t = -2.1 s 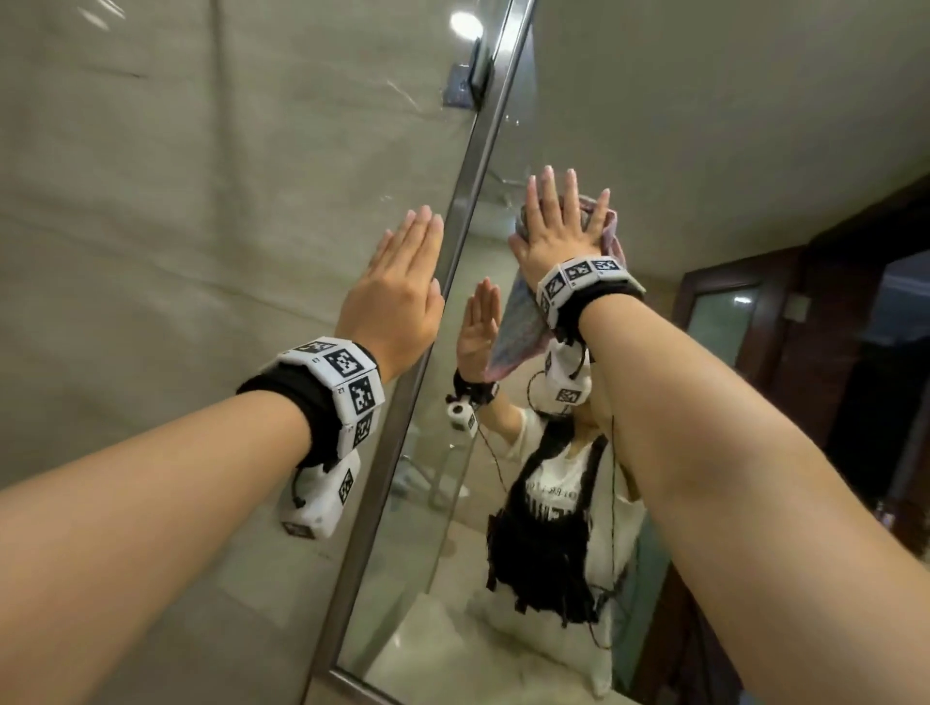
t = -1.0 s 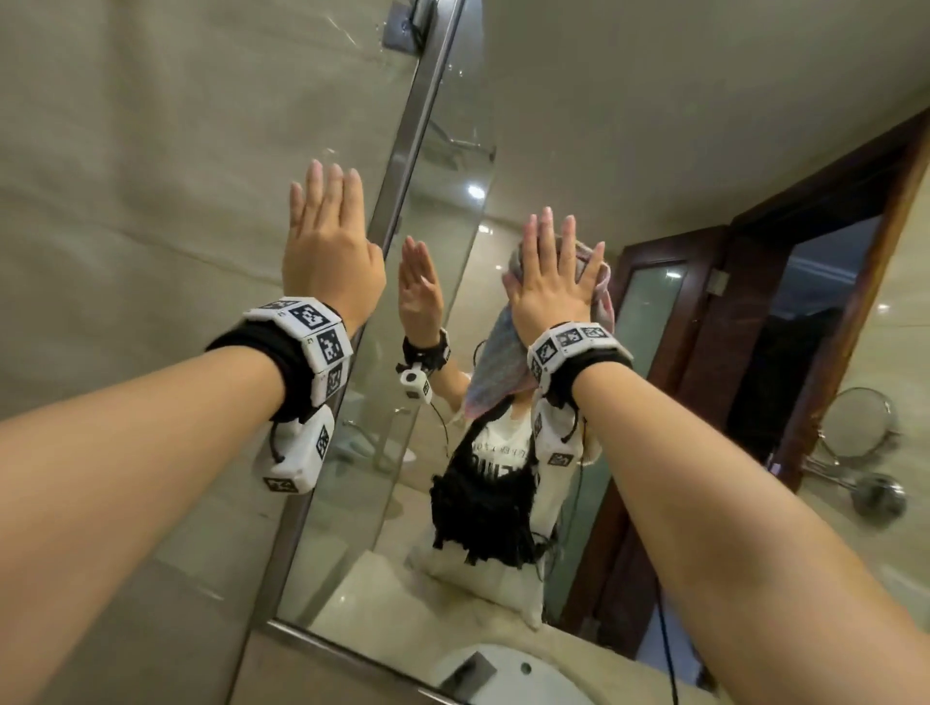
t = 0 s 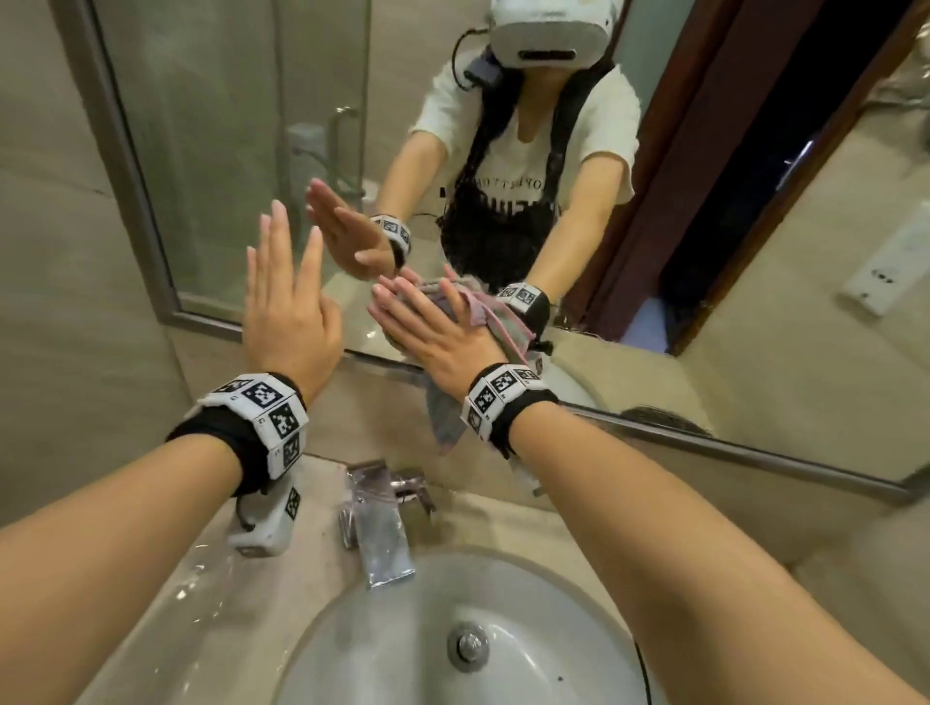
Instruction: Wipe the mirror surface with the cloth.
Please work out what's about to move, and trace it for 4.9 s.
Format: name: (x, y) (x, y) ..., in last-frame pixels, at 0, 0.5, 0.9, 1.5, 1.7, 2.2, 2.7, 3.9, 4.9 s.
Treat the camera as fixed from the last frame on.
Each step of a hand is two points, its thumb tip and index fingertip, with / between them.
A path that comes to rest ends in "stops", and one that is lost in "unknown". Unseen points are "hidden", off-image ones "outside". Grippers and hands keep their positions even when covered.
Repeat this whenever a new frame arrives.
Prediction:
pink and blue striped cloth: (472, 337) (745, 411) (876, 427) outside (898, 349) outside outside outside outside
left hand: (318, 296)/(307, 228) (601, 358)/(619, 291) (725, 386)/(755, 329) (885, 264)/outside (821, 285)/(864, 202) (852, 312)/(884, 232) outside outside outside
right hand: (421, 335)/(379, 298) (718, 372)/(765, 333) (858, 385)/outside outside (858, 298)/(922, 235) outside outside outside outside

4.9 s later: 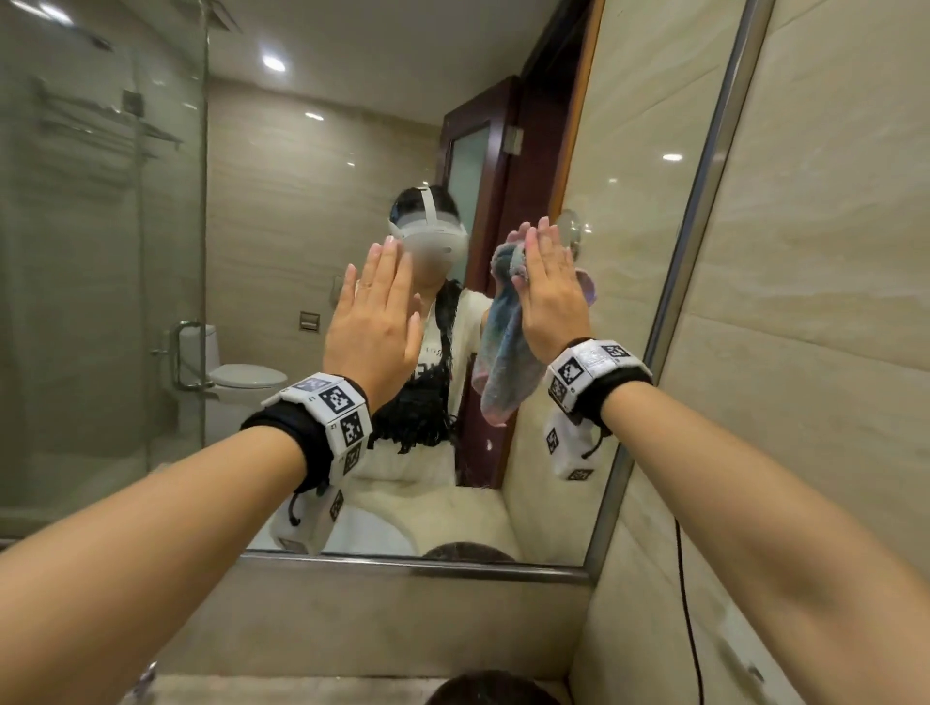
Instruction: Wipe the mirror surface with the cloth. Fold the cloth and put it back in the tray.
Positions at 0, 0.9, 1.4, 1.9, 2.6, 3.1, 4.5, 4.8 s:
pink and blue striped cloth: (519, 323) (438, 660) outside outside outside outside outside outside
left hand: (413, 315)/(403, 258) (430, 604)/(421, 497) (368, 672)/(396, 658) outside outside outside outside outside
right hand: (522, 275)/(533, 232) (466, 455)/(455, 497) (439, 685)/outside outside outside outside outside outside

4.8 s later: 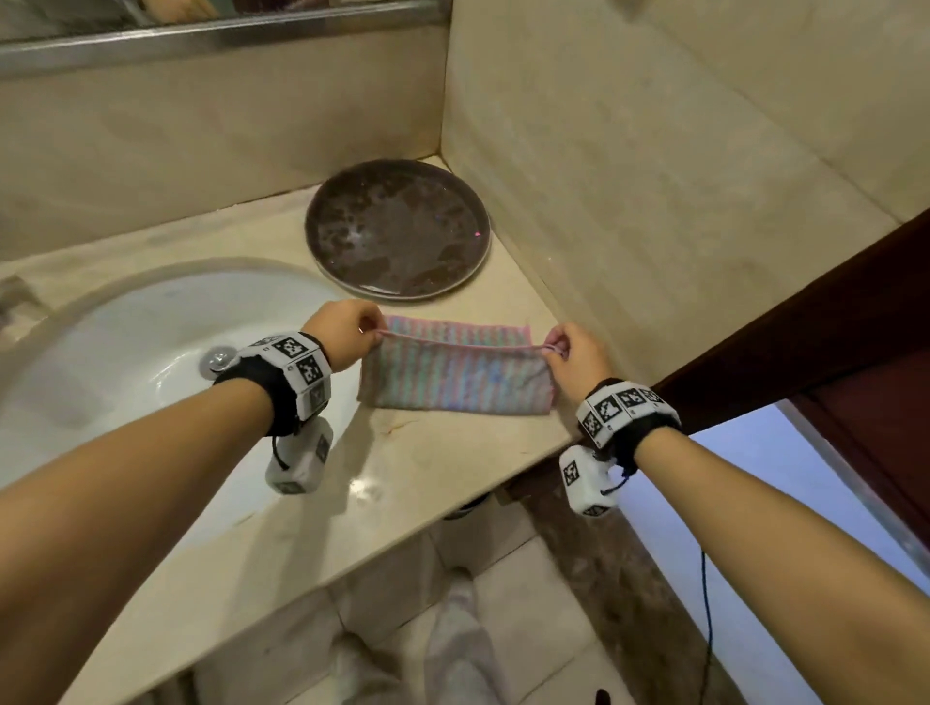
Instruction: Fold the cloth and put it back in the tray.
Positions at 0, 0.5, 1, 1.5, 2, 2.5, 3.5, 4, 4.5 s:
pink and blue striped cloth: (458, 366) (450, 354) (453, 353) (448, 356) (443, 354) (408, 343) (402, 355) (380, 321) (307, 154)
left hand: (377, 333)/(379, 330) (368, 311)/(367, 311) (489, 363)/(486, 359) (543, 388)/(536, 379) (509, 386)/(509, 382) (405, 366)/(403, 363) (366, 355)/(355, 347) (294, 316)/(289, 314) (253, 158)/(302, 184)
right hand: (548, 351)/(544, 347) (524, 324)/(528, 325) (560, 357)/(561, 363) (571, 359)/(567, 368) (518, 332)/(530, 342) (423, 298)/(431, 308) (421, 347)/(437, 363) (372, 288)/(386, 289) (326, 106)/(320, 104)

